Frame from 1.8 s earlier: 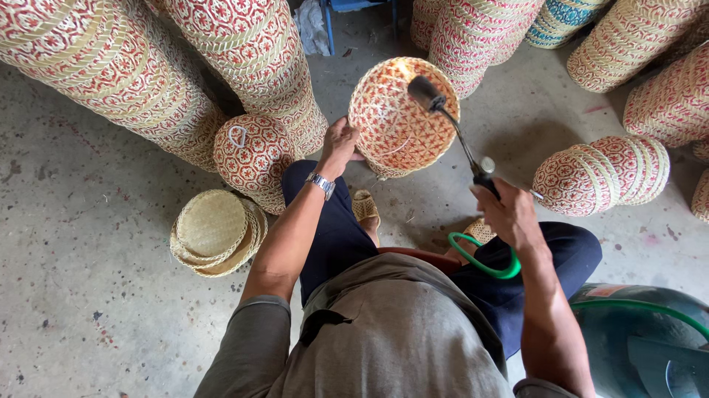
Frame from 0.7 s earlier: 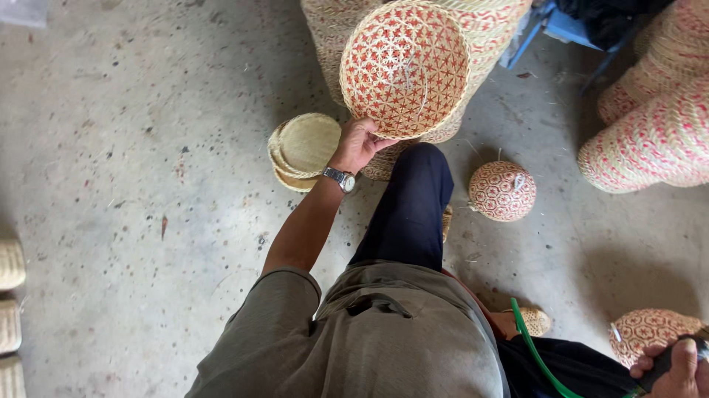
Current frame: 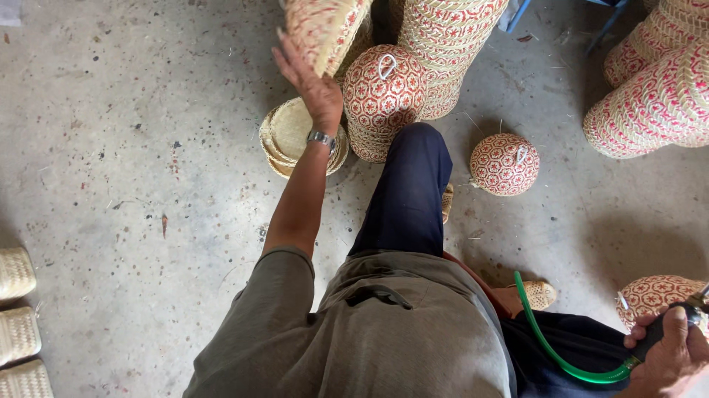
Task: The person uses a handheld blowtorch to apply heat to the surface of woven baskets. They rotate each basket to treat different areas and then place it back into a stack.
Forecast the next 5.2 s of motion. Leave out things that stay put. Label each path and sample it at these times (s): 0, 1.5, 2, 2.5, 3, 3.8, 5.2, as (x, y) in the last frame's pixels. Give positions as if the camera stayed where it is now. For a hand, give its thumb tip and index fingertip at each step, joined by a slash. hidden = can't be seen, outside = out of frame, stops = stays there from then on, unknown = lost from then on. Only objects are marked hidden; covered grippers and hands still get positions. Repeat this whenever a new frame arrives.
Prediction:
handheld blowtorch with green hose: (681, 316) outside outside outside outside (685, 262) (612, 273)
red-patterned woven dome basket: (326, 30) (368, 90) stops
red-patterned woven dome basket: (504, 165) (504, 165) (504, 165) (499, 159) (505, 199) (519, 97) (519, 75)
left hand: (323, 77)/(289, 40) (480, 137)/(488, 110) (516, 174)/(519, 154) (519, 163)/(508, 152) (505, 191)/(493, 178) (478, 61)/(486, 67) (466, 45)/(503, 45)
right hand: (673, 319)/(658, 324) (690, 298)/(673, 300) (708, 289)/(687, 293) (691, 287)/(670, 290) (677, 282)/(659, 289) (649, 307)/(633, 321) (610, 325)/(603, 343)

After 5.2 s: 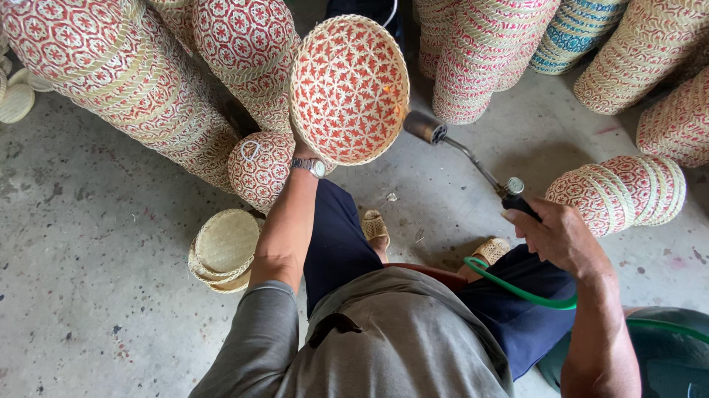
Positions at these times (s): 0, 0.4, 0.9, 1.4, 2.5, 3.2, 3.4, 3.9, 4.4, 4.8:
handheld blowtorch with green hose: (487, 177) (482, 168) (481, 135) (523, 133) (440, 185) (448, 176) (453, 189) (477, 172) (486, 162) (479, 163)
red-patterned woven dome basket: (349, 91) (345, 90) (403, 143) (453, 205) (421, 138) (388, 108) (373, 103) (378, 104) (395, 120) (411, 132)
left hand: (301, 91)/(326, 78) (295, 106)/(320, 90) (369, 154)/(386, 146) (394, 153)/(402, 144) (382, 166)/(383, 156) (363, 152)/(347, 135) (356, 148)/(334, 133) (351, 148)/(332, 135) (357, 144)/(349, 131) (369, 148)/(367, 140)
right hand: (510, 212)/(519, 228) (502, 209)/(509, 227) (453, 173)/(462, 181) (508, 185)/(521, 183) (453, 217)/(467, 218) (461, 217)/(474, 220) (467, 228)/(479, 228) (484, 209)/(493, 219) (492, 199)/(496, 210) (482, 198)/(488, 210)

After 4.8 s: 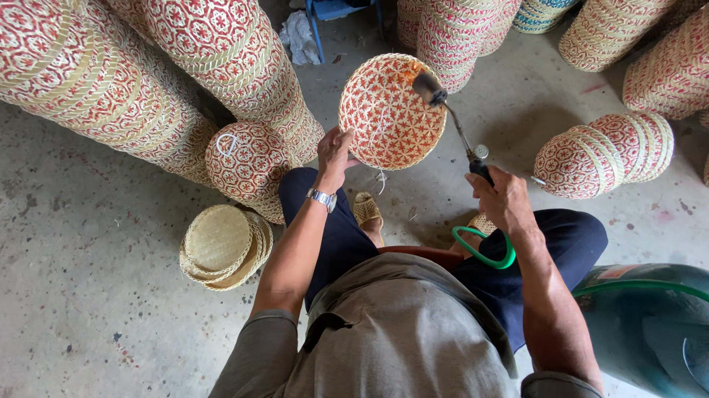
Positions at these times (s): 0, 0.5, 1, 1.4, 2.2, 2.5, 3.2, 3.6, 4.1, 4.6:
handheld blowtorch with green hose: (464, 140) (483, 155) (484, 154) (486, 162) (483, 149) (489, 153) (489, 157) (473, 171) (483, 161) (468, 144)
red-patterned woven dome basket: (392, 112) (365, 104) (355, 103) (362, 115) (362, 116) (351, 123) (345, 99) (340, 87) (342, 90) (349, 93)
left hand: (350, 132)/(348, 124) (319, 98)/(317, 83) (327, 73)/(321, 63) (354, 73)/(348, 52) (336, 101)/(338, 100) (312, 98)/(315, 100) (275, 98)/(288, 90) (282, 107)/(301, 92) (279, 98)/(294, 87) (307, 100)/(316, 100)
right hand: (469, 176)/(476, 188) (498, 190)/(501, 211) (502, 193)/(504, 215) (502, 194)/(504, 216) (498, 182)/(501, 205) (504, 185)/(509, 207) (511, 192)/(511, 213) (494, 204)/(496, 223) (502, 195)/(499, 211) (486, 182)/(492, 202)

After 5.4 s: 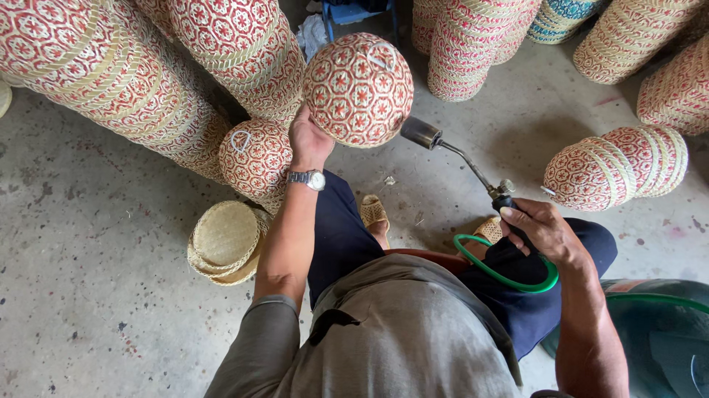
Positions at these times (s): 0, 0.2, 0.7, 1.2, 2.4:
handheld blowtorch with green hose: (482, 178) (510, 154) (497, 170) (514, 153) (543, 138)
red-patterned woven dome basket: (358, 90) (367, 98) (359, 102) (369, 109) (241, 144)
left hand: (303, 102)/(316, 91) (308, 94)/(319, 89) (314, 98)/(322, 92) (312, 104)/(318, 100) (208, 176)/(209, 163)
right hand: (504, 210)/(506, 231) (524, 184)/(522, 204) (516, 201)/(518, 216) (530, 181)/(534, 205) (552, 181)/(551, 198)

